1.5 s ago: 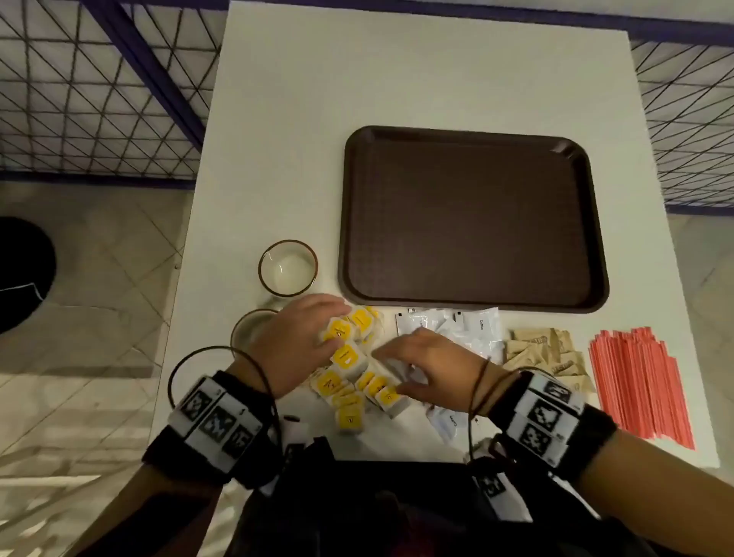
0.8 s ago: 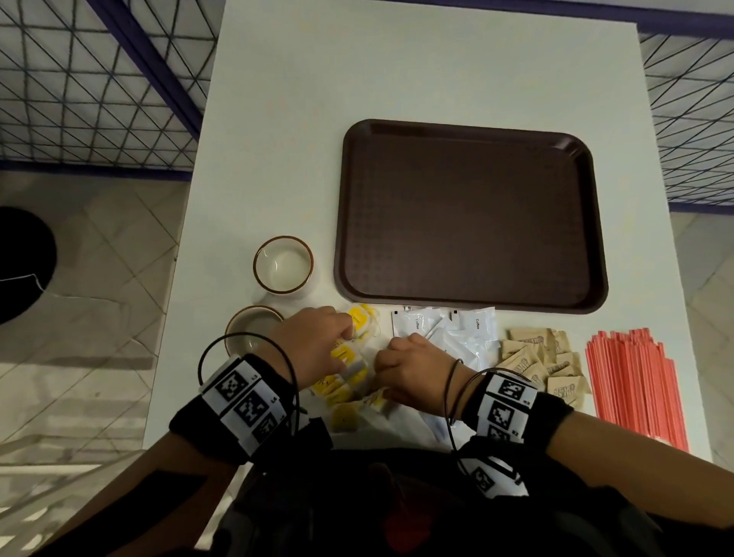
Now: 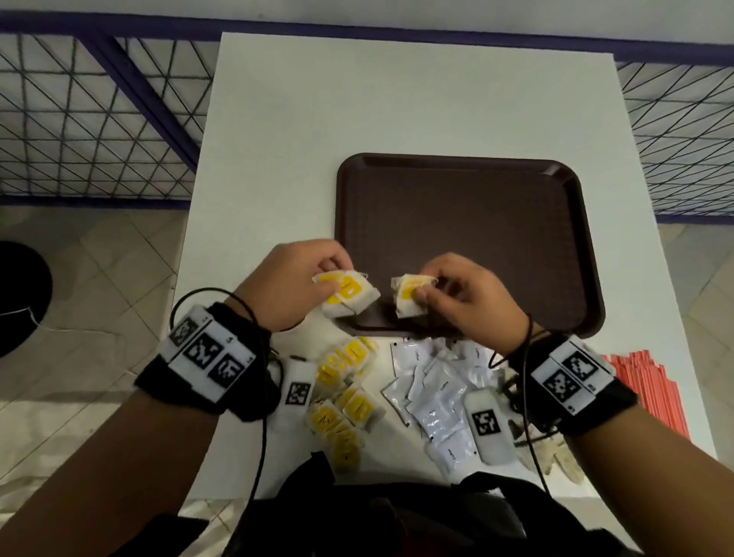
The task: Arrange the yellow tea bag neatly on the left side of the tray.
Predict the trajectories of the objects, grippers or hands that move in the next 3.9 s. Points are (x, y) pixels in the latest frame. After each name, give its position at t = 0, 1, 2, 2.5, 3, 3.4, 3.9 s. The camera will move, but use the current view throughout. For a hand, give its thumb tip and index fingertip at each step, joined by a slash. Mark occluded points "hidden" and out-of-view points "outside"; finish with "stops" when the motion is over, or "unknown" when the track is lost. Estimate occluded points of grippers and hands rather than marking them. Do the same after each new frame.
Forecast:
bunch of yellow tea bags: (347, 292) (367, 161) stops
bunch of yellow tea bags: (412, 294) (366, 190) (362, 198) (361, 199) (360, 200) (354, 199) (354, 199)
left hand: (334, 285)/(351, 275) (353, 157)/(361, 138) (349, 188)/(348, 188) (349, 194)/(348, 192) (339, 196)/(344, 181) (336, 184)/(341, 173) (349, 189)/(353, 179)
right hand: (419, 290)/(418, 286) (378, 192)/(377, 176) (373, 208)/(374, 206) (373, 205)/(372, 204) (368, 224)/(376, 218) (390, 188)/(392, 178) (384, 188)/(382, 181)

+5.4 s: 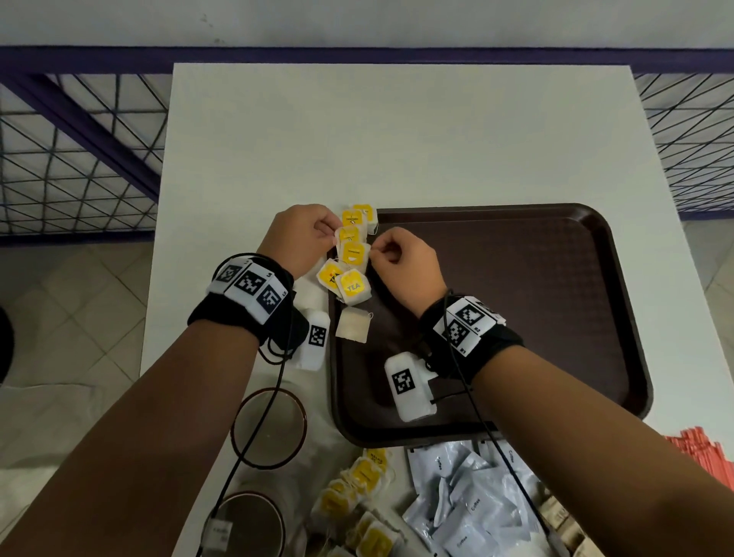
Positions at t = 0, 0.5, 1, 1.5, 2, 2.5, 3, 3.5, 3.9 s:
left hand: (332, 236)/(339, 228) (339, 228)/(342, 213) (340, 227)/(336, 222) (330, 276)/(329, 260) (338, 262)/(342, 256) (341, 260)/(342, 257) (335, 255)/(340, 248) (329, 255)/(333, 243) (326, 234)/(330, 223)
right hand: (375, 252)/(374, 250) (396, 240)/(379, 226) (383, 244)/(375, 235) (382, 241)/(369, 228) (374, 243)/(360, 226) (378, 266)/(364, 255) (362, 293)/(367, 282) (371, 280)/(365, 261) (378, 249)/(363, 233)

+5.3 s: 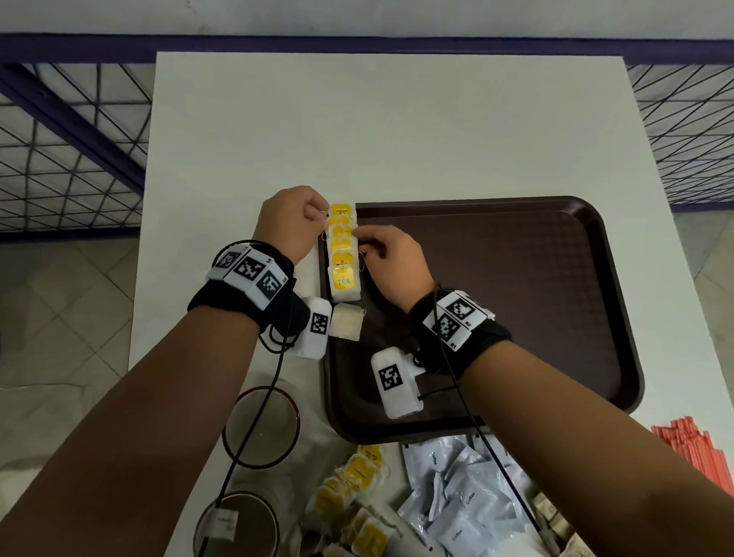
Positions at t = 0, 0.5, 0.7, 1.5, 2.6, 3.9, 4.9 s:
bunch of yellow tea bags: (344, 280) (344, 280) (344, 281) (344, 289) (343, 252) stops
bunch of yellow tea bags: (359, 469) (359, 469) (359, 469) (359, 469) (364, 471) (340, 498) (332, 506)
left hand: (323, 217)/(327, 210) (324, 259)/(337, 258) (324, 276)/(335, 267) (325, 271)/(334, 258) (346, 483)/(372, 436) (333, 519)/(348, 507) (329, 498)/(338, 493)
right hand: (373, 248)/(355, 232) (379, 308)/(356, 297) (360, 333)/(340, 307) (360, 306)/(362, 305) (398, 471)/(381, 459) (377, 479)/(368, 462) (374, 553)/(370, 548)

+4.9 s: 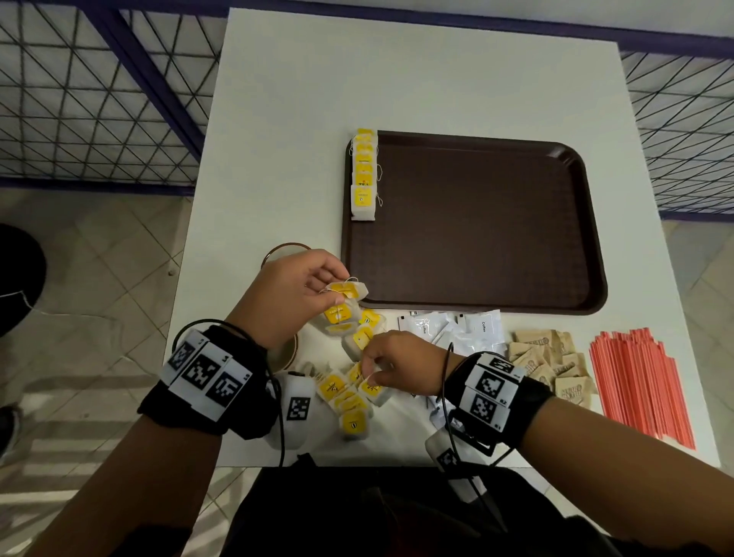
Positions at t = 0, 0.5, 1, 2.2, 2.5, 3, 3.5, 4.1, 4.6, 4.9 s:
bunch of yellow tea bags: (343, 306) (366, 263) (371, 213) (364, 211) (366, 213) (366, 208) stops
bunch of yellow tea bags: (370, 385) (398, 329) (378, 271) (368, 259) stops
left hand: (342, 299)/(350, 280) (366, 253)/(374, 231) (371, 202)/(381, 187) (354, 211)/(361, 200) (354, 220)/(363, 215) (353, 210)/(361, 205) (349, 202)/(358, 190) (348, 207)/(366, 198) (350, 199)/(349, 186) (350, 188)/(357, 187)
right hand: (369, 379)/(366, 377) (400, 322)/(396, 312) (381, 262)/(379, 253) (388, 222)/(383, 219) (392, 220)/(379, 209) (390, 207)/(373, 196) (389, 217)/(375, 208) (378, 242)/(372, 230) (391, 227)/(377, 216) (384, 232)/(371, 223)

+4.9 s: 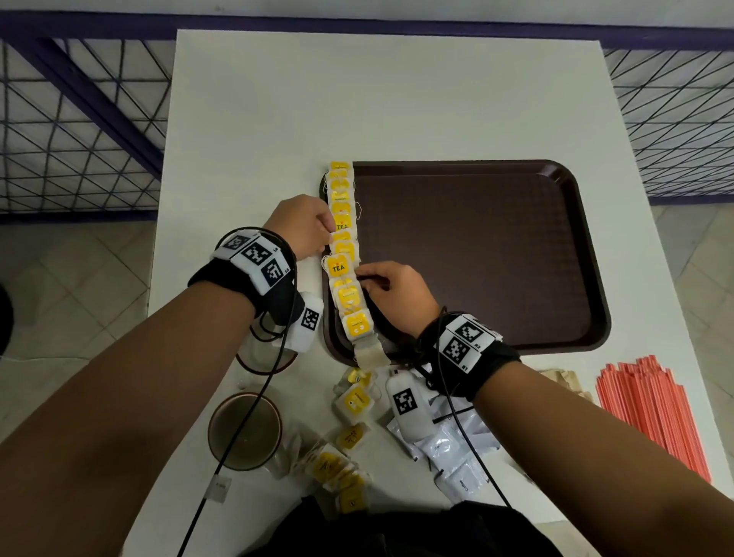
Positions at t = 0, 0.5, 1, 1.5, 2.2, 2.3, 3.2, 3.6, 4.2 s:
left hand: (327, 236)/(335, 234) (332, 276)/(332, 244) (331, 279)/(334, 261) (331, 267)/(332, 253) (327, 252)/(330, 253) (326, 255)/(328, 251) (332, 271)/(329, 266) (333, 268)/(328, 264) (338, 300)/(334, 294)
right hand: (369, 280)/(353, 269) (369, 281)/(352, 270) (354, 301)/(357, 285) (355, 289)/(359, 275) (358, 289)/(356, 277) (358, 285)/(356, 275) (378, 291)/(365, 288) (379, 297)/(366, 292) (359, 324)/(359, 300)

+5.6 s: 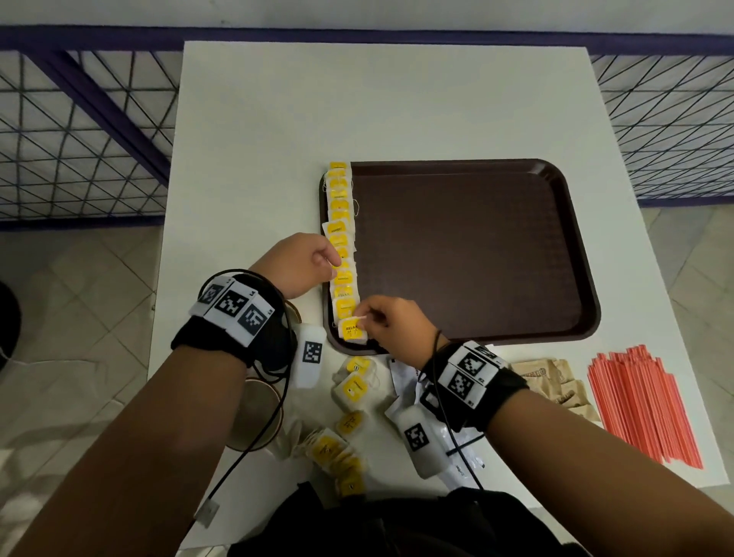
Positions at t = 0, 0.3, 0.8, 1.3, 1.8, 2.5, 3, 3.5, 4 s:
left hand: (333, 268)/(340, 263) (327, 264)/(333, 261) (328, 265)/(332, 263) (329, 265)/(333, 262) (313, 241)/(319, 237) (319, 223)/(331, 217) stops
right hand: (360, 320)/(355, 316) (361, 340)/(367, 309) (355, 324)/(352, 305) (356, 328)/(361, 296) (373, 282)/(371, 285) (366, 240)/(352, 226) (371, 247)/(360, 230) (367, 248)/(353, 229) (371, 247)/(354, 225)

